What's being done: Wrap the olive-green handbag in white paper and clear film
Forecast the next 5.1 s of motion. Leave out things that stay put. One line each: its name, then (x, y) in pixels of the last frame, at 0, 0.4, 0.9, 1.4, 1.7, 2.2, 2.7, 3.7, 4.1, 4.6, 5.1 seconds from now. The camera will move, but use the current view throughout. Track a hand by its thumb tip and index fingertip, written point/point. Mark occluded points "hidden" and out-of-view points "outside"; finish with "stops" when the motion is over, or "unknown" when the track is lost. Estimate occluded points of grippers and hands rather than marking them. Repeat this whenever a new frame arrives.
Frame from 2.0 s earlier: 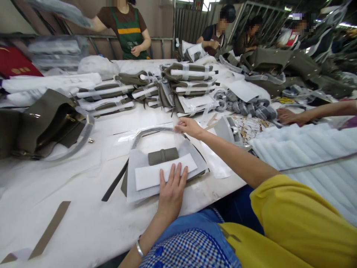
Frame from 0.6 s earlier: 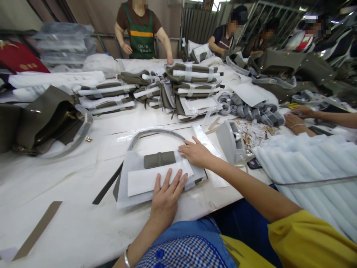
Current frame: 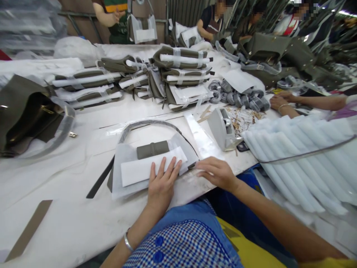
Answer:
left hand: (172, 176)/(181, 162) (174, 175)/(183, 162) (174, 176)/(184, 163) (173, 176)/(185, 164) (174, 176)/(185, 163) (177, 177)/(185, 164) (182, 173)/(184, 161) (182, 172)/(185, 162) (180, 172)/(183, 162) stops
right hand: (198, 173)/(193, 166) (189, 168)/(183, 169) (192, 183)/(188, 178) (197, 190)/(193, 189) (193, 174)/(188, 170) (194, 173)/(189, 172) (197, 177)/(191, 175) (193, 182)/(189, 181) (188, 165)/(185, 168) (195, 183)/(189, 183) (183, 162)/(182, 163)

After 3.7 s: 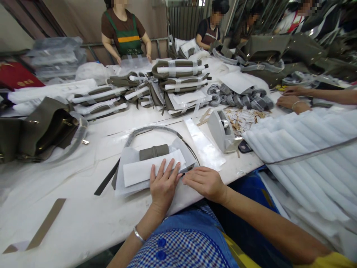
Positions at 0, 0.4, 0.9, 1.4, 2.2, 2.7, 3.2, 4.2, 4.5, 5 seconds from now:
left hand: (179, 174)/(180, 164) (177, 173)/(179, 164) (178, 174)/(179, 163) (175, 174)/(177, 164) (172, 178)/(180, 167) (172, 178)/(181, 166) (171, 178)/(181, 167) (172, 180)/(180, 166) (175, 180)/(180, 167) (179, 182)/(178, 168)
right hand: (187, 182)/(183, 182) (182, 166)/(181, 170) (188, 184)/(183, 183) (179, 163)/(179, 165) (179, 167)/(179, 161) (229, 125)/(230, 129) (242, 121)/(241, 128) (242, 175)/(234, 174) (194, 184)/(203, 184) (180, 176)/(187, 175)

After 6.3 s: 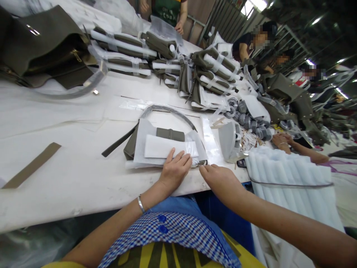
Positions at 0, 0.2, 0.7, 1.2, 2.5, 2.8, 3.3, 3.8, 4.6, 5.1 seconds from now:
olive-green handbag in white wrapping: (166, 145) (166, 145) (167, 145) (168, 145) (172, 146) (172, 146) (174, 145) (173, 144) (168, 131) (167, 127)
left hand: (190, 165)/(192, 160) (190, 165)/(192, 160) (189, 164)/(193, 160) (190, 164)/(192, 157) (192, 166)/(197, 157) (191, 167)/(195, 157) (169, 163)/(181, 151) (158, 162)/(168, 151) (154, 149)/(159, 136) (151, 147)/(154, 133)
right hand: (208, 174)/(205, 176) (208, 179)/(205, 181) (201, 156)/(200, 158) (190, 151)/(190, 144) (192, 164)/(193, 154) (193, 166)/(192, 152) (195, 161)/(192, 151) (187, 169)/(193, 155) (210, 150)/(207, 148) (187, 167)/(194, 152)

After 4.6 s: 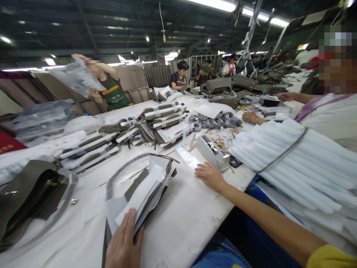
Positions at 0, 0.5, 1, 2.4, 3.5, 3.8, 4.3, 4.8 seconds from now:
olive-green handbag in white wrapping: (142, 195) (140, 192) (137, 174) (168, 207) (167, 209) (169, 207) (165, 207) (169, 206)
left hand: (139, 223)/(132, 211) (135, 224)/(126, 211) (127, 211)/(115, 199) (160, 241)/(168, 227) (162, 241)/(168, 227) (162, 242)/(168, 228) (162, 244)/(166, 231) (158, 245)/(153, 231)
right hand: (197, 175)/(194, 175) (184, 213)/(183, 190) (159, 203)/(161, 205) (144, 180)/(148, 177) (142, 203)/(139, 204) (150, 222)/(142, 231) (152, 234)/(143, 245) (162, 239)/(150, 250)

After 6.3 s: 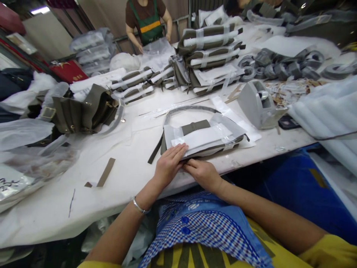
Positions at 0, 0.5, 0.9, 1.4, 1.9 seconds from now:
right hand: (186, 169)/(185, 169) (192, 175)/(189, 175) (195, 174)/(186, 176) (190, 166)/(184, 167) (190, 166)/(185, 166)

